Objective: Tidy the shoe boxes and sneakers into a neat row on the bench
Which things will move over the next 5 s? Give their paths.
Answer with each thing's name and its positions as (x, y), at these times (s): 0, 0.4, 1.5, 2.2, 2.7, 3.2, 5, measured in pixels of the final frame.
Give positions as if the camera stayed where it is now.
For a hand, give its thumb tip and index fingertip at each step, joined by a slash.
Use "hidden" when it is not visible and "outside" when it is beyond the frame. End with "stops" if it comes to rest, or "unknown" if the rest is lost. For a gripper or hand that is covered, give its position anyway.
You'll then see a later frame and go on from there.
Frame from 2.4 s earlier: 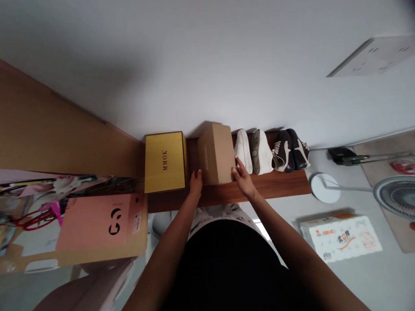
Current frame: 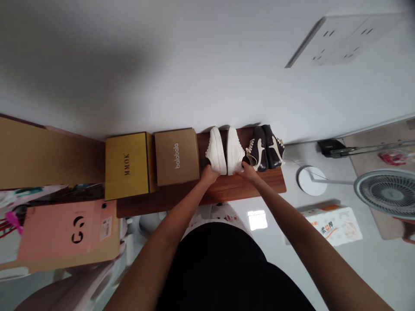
left hand: (220, 175)/(215, 169) (220, 172)/(217, 168) (222, 168)/(223, 166) (250, 172)/(249, 162) (259, 171)/(256, 169) (260, 166)/(260, 163) (178, 201)/(175, 207)
right hand: (233, 172)/(239, 170) (234, 172)/(238, 168) (228, 168)/(227, 168) (269, 162)/(277, 157) (268, 163)/(277, 165) (267, 163)/(270, 159) (201, 191)/(204, 189)

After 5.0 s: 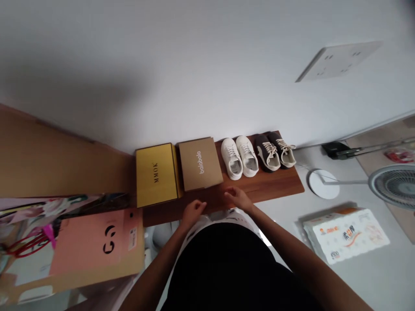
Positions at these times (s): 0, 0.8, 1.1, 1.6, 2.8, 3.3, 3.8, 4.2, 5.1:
right hand: (226, 193)/(227, 191) (201, 191)/(217, 184) (198, 192)/(196, 190) (241, 190)/(241, 182) (283, 160)/(281, 161) unknown

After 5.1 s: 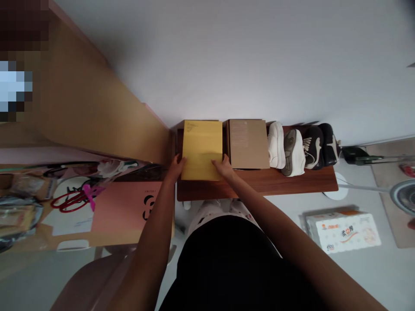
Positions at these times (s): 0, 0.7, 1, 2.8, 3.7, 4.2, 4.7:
left hand: (186, 157)/(182, 154) (184, 156)/(193, 158) (179, 160)/(184, 158) (193, 163)/(197, 163) (186, 163)/(180, 156) stops

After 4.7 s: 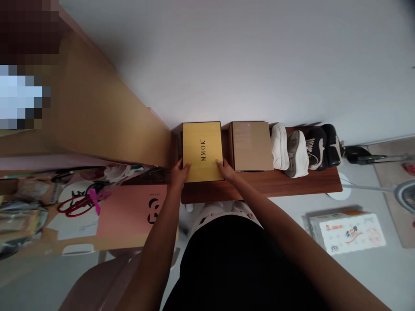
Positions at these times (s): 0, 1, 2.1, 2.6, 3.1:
left hand: (190, 164)/(185, 158) (234, 148)/(230, 150) (247, 159)/(241, 155) (251, 162)/(238, 152) (238, 156)/(232, 153)

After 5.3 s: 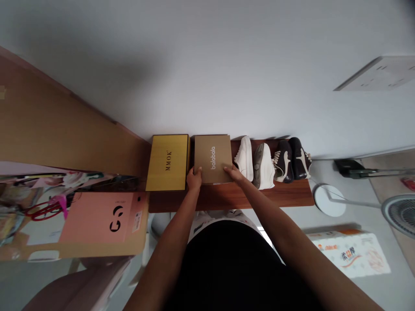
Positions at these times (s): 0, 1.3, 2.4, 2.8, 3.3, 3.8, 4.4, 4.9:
white sneaker: (263, 166) (265, 166) (263, 155) (259, 156) (258, 154) (260, 158) stops
right hand: (223, 168)/(224, 164) (261, 187)/(262, 181) (260, 180)/(260, 175) (258, 178)/(257, 174) (257, 175)/(255, 173) (301, 174)/(305, 168) (293, 174)/(299, 178) (295, 174)/(296, 172)

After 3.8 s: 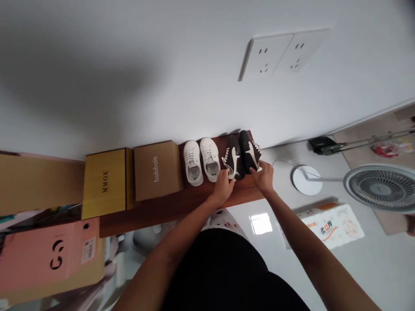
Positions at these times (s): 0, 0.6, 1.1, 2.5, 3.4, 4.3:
left hand: (231, 180)/(228, 169) (241, 179)/(236, 173) (240, 175)/(237, 169) (238, 174)/(239, 171) (107, 207)/(110, 210) (124, 225)/(134, 214)
right hand: (250, 170)/(256, 162) (247, 170)/(255, 172) (248, 170)/(250, 168) (249, 171)/(249, 166) (167, 189)/(171, 189) (160, 206)/(157, 202)

